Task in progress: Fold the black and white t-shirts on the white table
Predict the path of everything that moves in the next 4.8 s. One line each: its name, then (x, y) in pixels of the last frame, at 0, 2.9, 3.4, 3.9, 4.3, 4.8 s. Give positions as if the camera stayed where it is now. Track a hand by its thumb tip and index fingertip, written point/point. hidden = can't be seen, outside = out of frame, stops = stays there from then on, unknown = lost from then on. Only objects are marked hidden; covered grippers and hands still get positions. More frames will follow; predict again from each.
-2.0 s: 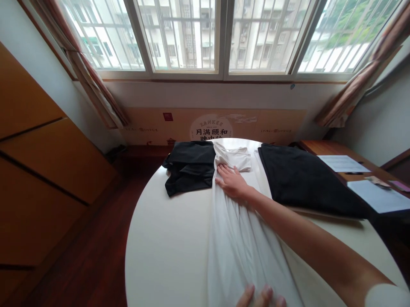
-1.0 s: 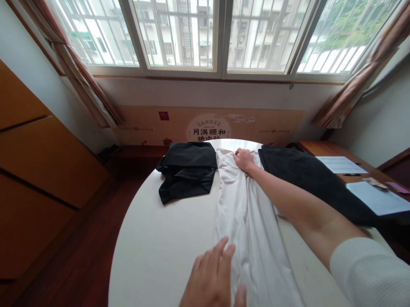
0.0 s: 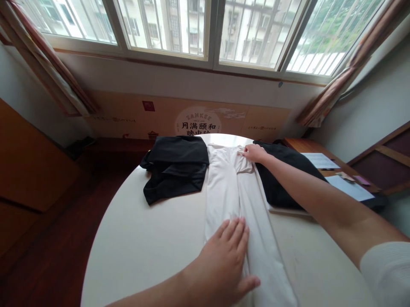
white t-shirt: (236, 209) (241, 228) (247, 238) (257, 255) (245, 247) (250, 247)
right hand: (242, 153)/(245, 153) (232, 199)/(230, 181) outside/(227, 269) unknown

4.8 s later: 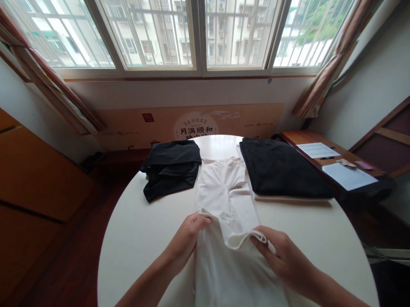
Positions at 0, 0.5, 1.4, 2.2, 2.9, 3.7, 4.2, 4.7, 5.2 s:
white t-shirt: (229, 229) (224, 194) (228, 241) (226, 239) (231, 238) (229, 238) (269, 222) (282, 169) (277, 168)
left hand: (212, 219)/(213, 223) (205, 161)/(201, 158) (233, 259)/(233, 226) (205, 210)/(197, 193) (205, 209)/(199, 219) (203, 222)/(215, 208) (252, 175)/(248, 172) (264, 155)/(258, 151) (269, 193)/(261, 178)
right hand: (253, 237)/(253, 243) (240, 153)/(241, 151) (239, 239)/(231, 212) (233, 215)/(231, 196) (239, 209)/(243, 210) (251, 222)/(233, 211) unknown

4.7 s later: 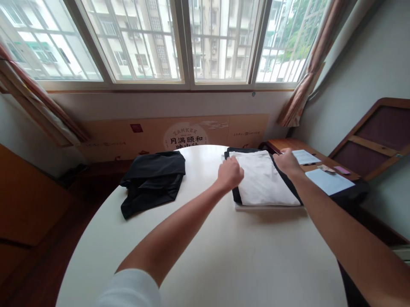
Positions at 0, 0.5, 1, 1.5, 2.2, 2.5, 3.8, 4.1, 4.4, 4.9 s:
black Nike t-shirt: (154, 181) (154, 181) (154, 181) (158, 179) (170, 204) (183, 224) (212, 208) (218, 215) (214, 211) (205, 242)
left hand: (244, 167)/(239, 162) (249, 204)/(243, 189) (235, 209)/(238, 206) (150, 183)/(151, 178) (206, 180)/(208, 180) (227, 198)/(228, 201) (166, 168)/(162, 171) (204, 195)/(204, 182) (212, 220)/(216, 203) (222, 219)/(228, 201)
right hand: (273, 155)/(275, 153) (271, 178)/(277, 172) (243, 199)/(238, 186) (242, 198)/(239, 186) (242, 197)/(238, 187) (233, 211)/(230, 193) (257, 196)/(251, 192) (264, 188)/(251, 191) (263, 192)/(255, 187) (238, 215)/(236, 204)

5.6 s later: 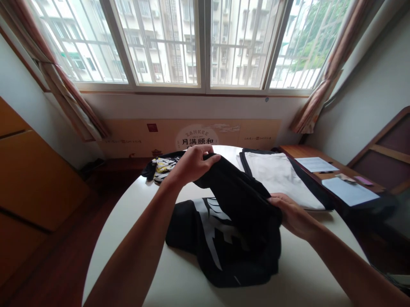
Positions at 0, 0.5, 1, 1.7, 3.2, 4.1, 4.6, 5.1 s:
black Nike t-shirt: (234, 226) (238, 219) (226, 200) (219, 204) (220, 203) (227, 229) (229, 224) (217, 222)
left hand: (220, 157)/(212, 162) (179, 149)/(172, 155) (165, 148)/(155, 152) (198, 186)/(194, 183) (216, 216)/(213, 217) unknown
right hand: (264, 200)/(262, 212) (284, 191)/(280, 191) (266, 151)/(269, 150) (243, 202)/(245, 207) (249, 275)/(244, 233) (268, 162)/(269, 159) (267, 155)/(267, 156) (272, 163)/(272, 160)

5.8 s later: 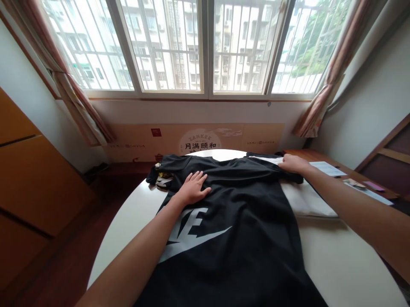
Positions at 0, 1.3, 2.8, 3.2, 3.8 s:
left hand: (210, 188)/(206, 175) (194, 176)/(184, 174) (213, 193)/(214, 181) (212, 194)/(213, 183) (212, 194)/(212, 183)
right hand: (278, 165)/(280, 164) (248, 153)/(251, 149) unknown

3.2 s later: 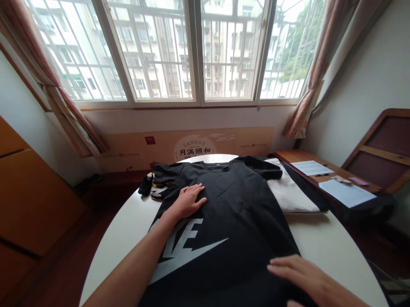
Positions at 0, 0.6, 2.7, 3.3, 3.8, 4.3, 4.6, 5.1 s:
black Nike t-shirt: (224, 223) (227, 225) (232, 217) stops
right hand: (287, 299)/(266, 269) (266, 167)/(267, 167) (247, 166)/(250, 163) (199, 272)/(192, 234) (203, 270)/(195, 230) (202, 270)/(196, 233) (203, 269)/(196, 232) (211, 242)/(202, 221)

